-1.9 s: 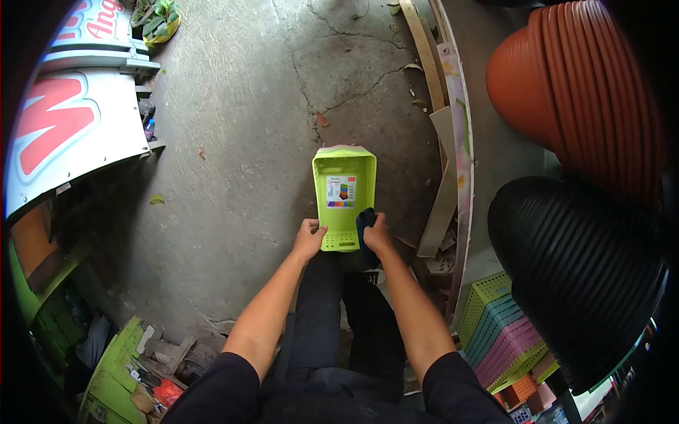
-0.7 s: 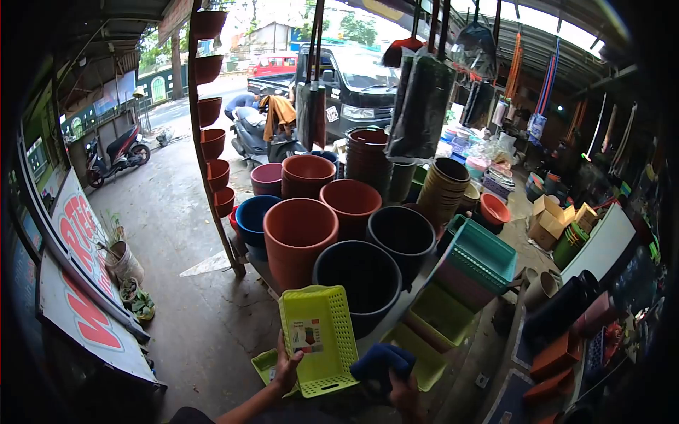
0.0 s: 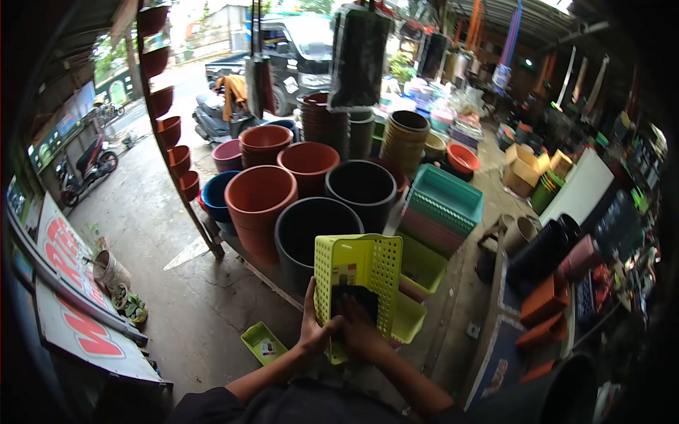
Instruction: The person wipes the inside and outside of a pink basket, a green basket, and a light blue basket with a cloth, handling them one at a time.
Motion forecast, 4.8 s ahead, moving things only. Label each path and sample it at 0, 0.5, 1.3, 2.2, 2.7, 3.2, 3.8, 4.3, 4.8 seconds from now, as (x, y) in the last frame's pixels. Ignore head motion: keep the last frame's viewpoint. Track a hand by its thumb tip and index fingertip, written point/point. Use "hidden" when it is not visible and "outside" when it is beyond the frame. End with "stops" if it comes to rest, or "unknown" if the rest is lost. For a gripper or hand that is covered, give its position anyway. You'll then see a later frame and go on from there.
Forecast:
dark blue cloth: (355, 301) (383, 271) (360, 280) (344, 285) (412, 281) (371, 247) (367, 292) (335, 329) (358, 330)
lime green plastic basket: (358, 291) (379, 308) (363, 269) (362, 277) (346, 292) (341, 293) (342, 298) (340, 274) (326, 283)
left hand: (336, 316)/(313, 280) (352, 326)/(340, 284) (334, 291)/(324, 252) (334, 300)/(321, 267) (324, 303)/(313, 277) (317, 305)/(312, 274) (320, 308)/(311, 278) (316, 287)/(309, 264) (325, 339)/(323, 310)
right hand: (342, 332)/(341, 302) (352, 291)/(372, 254) (340, 313)/(343, 276) (343, 291)/(332, 288) (382, 291)/(388, 267) (369, 276)/(360, 245) (355, 324)/(354, 297) (323, 355)/(322, 330) (358, 349)/(347, 331)

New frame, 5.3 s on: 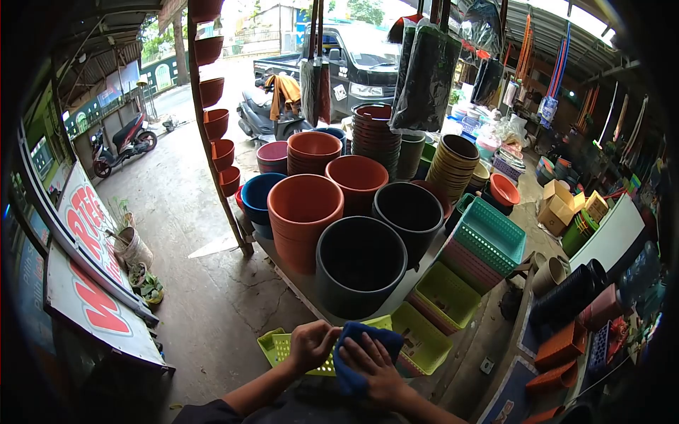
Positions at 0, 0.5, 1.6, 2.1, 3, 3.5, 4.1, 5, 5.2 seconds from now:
dark blue cloth: (366, 353) (403, 327) (310, 345) (329, 317) (351, 286) (334, 291) (373, 359) (431, 374) (457, 374)
lime green plastic basket: (331, 348) (348, 349) (285, 283) (295, 284) (308, 323) (295, 311) (307, 292) (388, 340) (424, 333)
left hand: (342, 332)/(333, 336) (331, 341)/(321, 349) (251, 277)/(266, 273) (257, 282)/(276, 278) (265, 292)/(290, 296) (255, 280)/(282, 280) (256, 268)/(279, 267) (374, 372)/(391, 364) (382, 332)/(383, 315)
right hand: (350, 386)/(350, 346) (393, 335)/(389, 321) (295, 369)/(286, 347) (308, 337)/(330, 307) (349, 287)/(338, 284) (294, 317)/(313, 284) (371, 367)/(376, 358) (419, 370)/(431, 363) (448, 370)/(459, 359)

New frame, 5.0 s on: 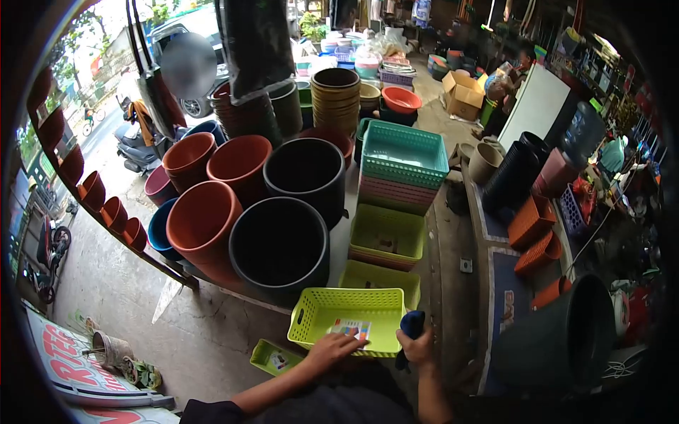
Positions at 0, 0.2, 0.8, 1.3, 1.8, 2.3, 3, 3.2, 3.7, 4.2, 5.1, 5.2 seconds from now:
dark blue cloth: (412, 329) (439, 313) (427, 302) (418, 303) (423, 300) (317, 354) (293, 355) (291, 355) (284, 355) (291, 358) (355, 332) (361, 325)
lime green plastic basket: (348, 320) (380, 294) (382, 285) (379, 290) (389, 288) stops
lime green plastic basket: (276, 358) (276, 358) (276, 358) (276, 358) (276, 358) (276, 358) (272, 360) (271, 360) (263, 360) (255, 349) (361, 330) (372, 331)
left hand: (354, 357)/(365, 342) (337, 315)/(328, 299) (345, 299)/(335, 292) (341, 305)/(331, 295) (342, 315)/(329, 305) (291, 383)/(288, 384) (284, 376)/(279, 379) (284, 374)/(279, 377) (276, 378)/(272, 381) (250, 367)/(239, 356) (348, 364)/(310, 331) (361, 364)/(321, 327)
right hand: (397, 332)/(405, 317) (427, 314)/(432, 297) (419, 303)/(424, 291) (413, 308)/(421, 288) (414, 305)/(423, 289) (319, 353)/(318, 348) (293, 359)/(294, 353) (290, 358)/(290, 351) (285, 357)/(284, 348) (289, 351)/(291, 339) (357, 359)/(348, 333) (356, 355)/(344, 328)

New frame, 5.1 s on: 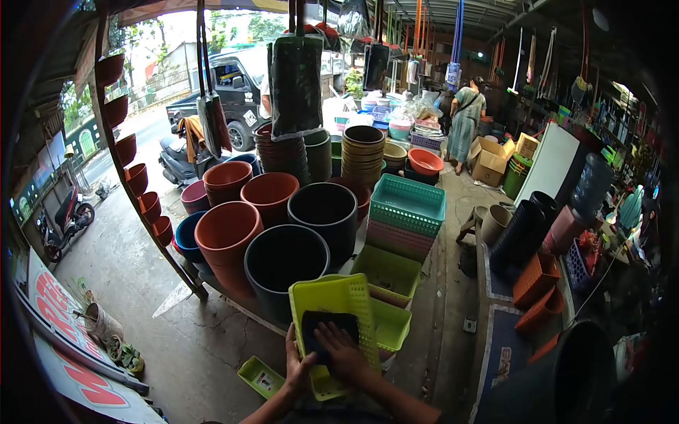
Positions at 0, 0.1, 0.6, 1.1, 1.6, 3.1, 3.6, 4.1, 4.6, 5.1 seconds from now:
dark blue cloth: (329, 332) (338, 333) (359, 309) (340, 339) (345, 367) (368, 322) (352, 377) (383, 382) (381, 369) (413, 347)
lime green plastic basket: (334, 331) (343, 332) (362, 341) (352, 331) (349, 327) (364, 356) (344, 337) (356, 377) (347, 381) (365, 368)
left hand: (315, 354)/(292, 325) (325, 356)/(302, 322) (343, 364)/(325, 328) (334, 357)/(313, 320) (331, 357)/(307, 319) (342, 359)/(329, 337) (322, 345)/(310, 329) (356, 396)/(346, 374) (355, 357)/(346, 367) (356, 349)/(351, 360)
right hand: (326, 358)/(323, 330) (328, 360)/(322, 332) (334, 333)/(356, 294) (335, 366)/(335, 332) (332, 388)/(334, 369) (364, 343)/(358, 323) (355, 398)/(352, 392) (389, 387)/(380, 374) (370, 397)/(368, 364) (389, 373)/(399, 339)

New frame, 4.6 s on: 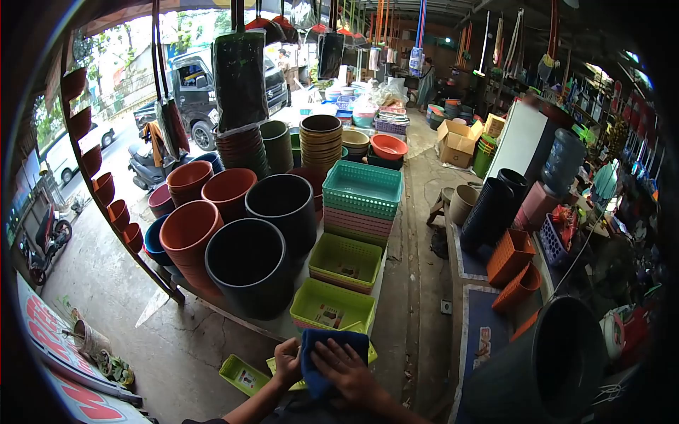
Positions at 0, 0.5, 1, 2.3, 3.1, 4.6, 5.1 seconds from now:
dark blue cloth: (332, 357) (365, 334) (336, 343) (373, 336) (320, 303) (345, 371) (379, 334)
lime green plastic basket: (302, 371) (319, 357) (330, 348) (315, 335) (311, 341) (297, 338) (330, 306)
left hand: (307, 345)/(303, 356) (307, 337)/(306, 349) (308, 330)/(318, 328) (257, 319)/(283, 318) (260, 311)/(288, 309) (300, 374)/(309, 370) (282, 300)/(280, 287)
right hand: (326, 387)/(317, 352) (343, 361)/(348, 326) (322, 371)/(312, 345) (379, 337)/(371, 336) (302, 335)/(300, 295) (335, 358)/(352, 354) (370, 332)/(384, 318)

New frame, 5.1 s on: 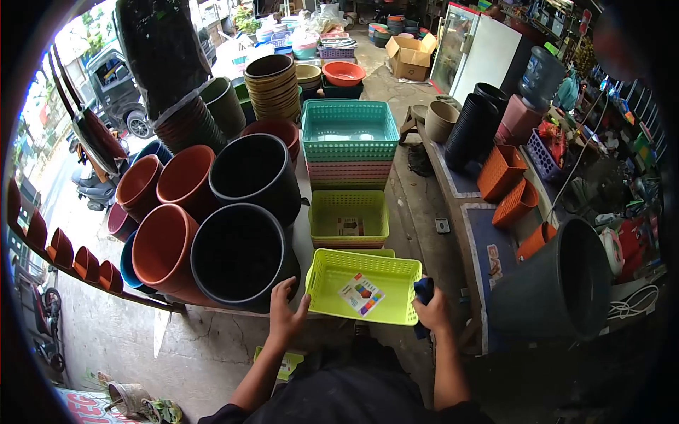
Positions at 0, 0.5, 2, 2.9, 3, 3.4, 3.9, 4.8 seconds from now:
dark blue cloth: (423, 299) (403, 272) (314, 370) (299, 357) (299, 357) (295, 364) (322, 381) (301, 348)
lime green plastic basket: (364, 287) (355, 270) stops
lime green plastic basket: (284, 365) (284, 365) (284, 365) (276, 366) (276, 366) (271, 368) (282, 366) (277, 358)
left hand: (308, 300)/(299, 285) (312, 284)/(306, 272) (282, 381)/(277, 377) (292, 378)/(290, 379) (292, 379)/(290, 380) (288, 386)/(283, 387) (288, 391)/(281, 388) (269, 390)/(239, 354)
right hand: (414, 299)/(422, 279) (397, 274)/(402, 255) (312, 367)/(315, 363) (300, 360)/(297, 353) (299, 360)/(297, 353) (295, 365)/(293, 354) (317, 378)/(319, 364) (310, 383)/(298, 366)

